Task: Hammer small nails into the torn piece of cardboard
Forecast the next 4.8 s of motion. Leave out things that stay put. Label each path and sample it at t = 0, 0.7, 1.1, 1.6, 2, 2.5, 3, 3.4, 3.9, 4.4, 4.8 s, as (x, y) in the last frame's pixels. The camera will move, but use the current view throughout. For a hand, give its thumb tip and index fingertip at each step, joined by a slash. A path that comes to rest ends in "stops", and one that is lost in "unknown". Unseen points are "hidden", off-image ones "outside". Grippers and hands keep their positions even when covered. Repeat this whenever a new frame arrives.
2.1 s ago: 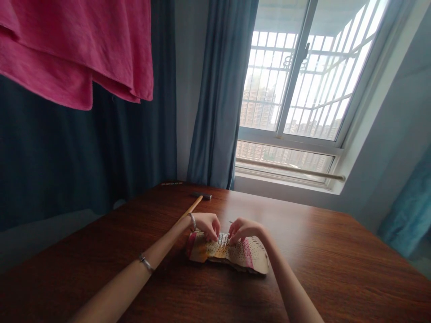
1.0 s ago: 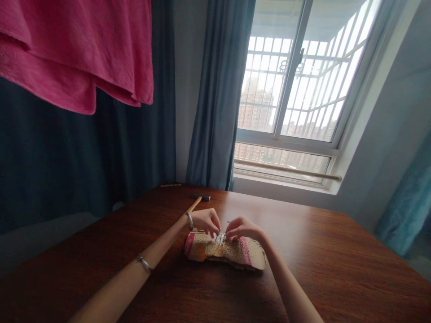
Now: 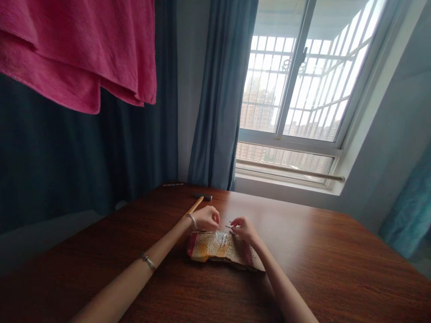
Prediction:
torn piece of printed cardboard: (226, 249) (226, 252) (226, 252) (226, 251) (226, 249) (223, 249) (223, 249) (226, 254) (227, 256) (229, 250) (239, 258)
left hand: (216, 228)/(217, 226) (220, 242)/(224, 243) (221, 241)/(223, 243) (220, 240)/(222, 242) (221, 227)/(222, 227) (209, 223)/(210, 223) (217, 231)/(216, 228) (220, 251)/(224, 235) (219, 253)/(228, 239) (230, 232)/(224, 234) (240, 238)/(237, 241)
right hand: (233, 229)/(230, 227) (227, 246)/(226, 243) (227, 242)/(227, 241) (228, 238)/(229, 238) (229, 233)/(229, 233) (233, 228)/(229, 230) (227, 232)/(228, 230) (229, 250)/(230, 238) (228, 251)/(228, 238) (232, 239)/(231, 236) (243, 248)/(241, 238)

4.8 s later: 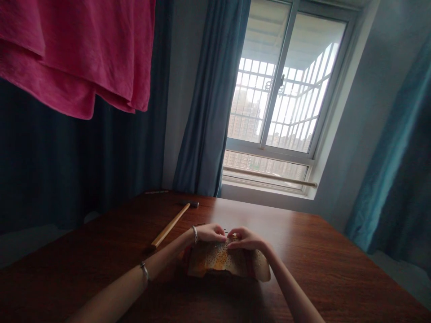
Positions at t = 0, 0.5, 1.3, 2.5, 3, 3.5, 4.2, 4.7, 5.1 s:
torn piece of printed cardboard: (226, 259) (253, 260) (251, 251) stops
small metal nail: hidden (175, 241) hidden hidden hidden hidden hidden (234, 232) (236, 233)
left hand: (227, 240)/(224, 244) (243, 246)/(238, 249) (245, 260)/(244, 244) (180, 233)/(182, 231) (175, 238)/(178, 232) unknown
right hand: (230, 248)/(228, 240) (257, 252)/(253, 244) (256, 244)/(256, 241) stops

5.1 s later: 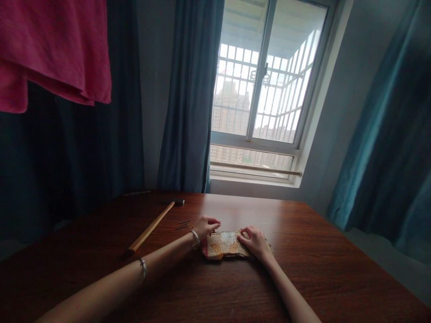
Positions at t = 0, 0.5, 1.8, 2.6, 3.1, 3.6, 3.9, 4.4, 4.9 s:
wooden-handled hammer: (156, 223) (156, 223) (156, 223) (162, 224) (163, 218) (223, 226) (243, 247) (242, 256) (242, 256)
small metal nail: (218, 228) (223, 235) stops
left hand: (221, 225)/(220, 226) (225, 230)/(223, 234) (222, 231)/(221, 234) (222, 236)/(223, 237) (222, 237)/(222, 240) unknown
right hand: (241, 236)/(242, 234) (241, 236)/(242, 234) (171, 240)/(171, 231) (147, 237)/(159, 223) (154, 223)/(158, 222) (223, 235)/(222, 231) (249, 262)/(245, 253) (246, 272)/(247, 268) (246, 273)/(251, 273)

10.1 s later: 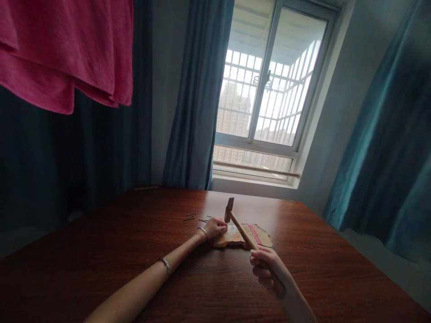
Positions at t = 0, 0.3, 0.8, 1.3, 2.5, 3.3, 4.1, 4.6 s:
wooden-handled hammer: (246, 238) (257, 236) (282, 241) (282, 242) (280, 246) stops
small metal nail: hidden hidden hidden hidden hidden (192, 214) (234, 209) (235, 217)
left hand: (227, 227)/(226, 231) (227, 228)/(227, 230) (228, 227)/(227, 230) (228, 227)/(228, 229) (212, 210)/(214, 210) (190, 214)/(190, 215) (232, 212)/(231, 214) (235, 218)/(234, 220)
right hand: (251, 250)/(253, 252) (261, 245)/(261, 248) (282, 250)/(280, 245) (281, 250)/(281, 243) (281, 251)/(284, 243) (248, 217)/(245, 217) (238, 216)/(235, 215) (238, 216)/(236, 216)

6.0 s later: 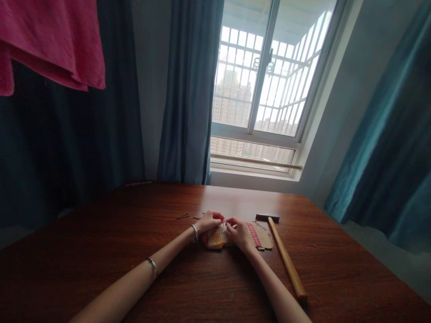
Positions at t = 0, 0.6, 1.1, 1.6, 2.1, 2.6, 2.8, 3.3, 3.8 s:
wooden-handled hammer: (282, 250) (282, 250) (282, 250) (281, 251) (280, 245) (260, 246) (253, 247) (251, 247) (250, 249)
left hand: (220, 223)/(225, 223) (229, 224)/(227, 223) (226, 224)/(226, 224) stops
right hand: (228, 223)/(225, 224) (228, 226)/(226, 228) (228, 226)/(225, 228) (280, 233)/(280, 232) (281, 249)/(281, 254) (266, 247)/(260, 252) (257, 249)/(253, 254) (255, 249)/(255, 257) (255, 249)/(254, 258)

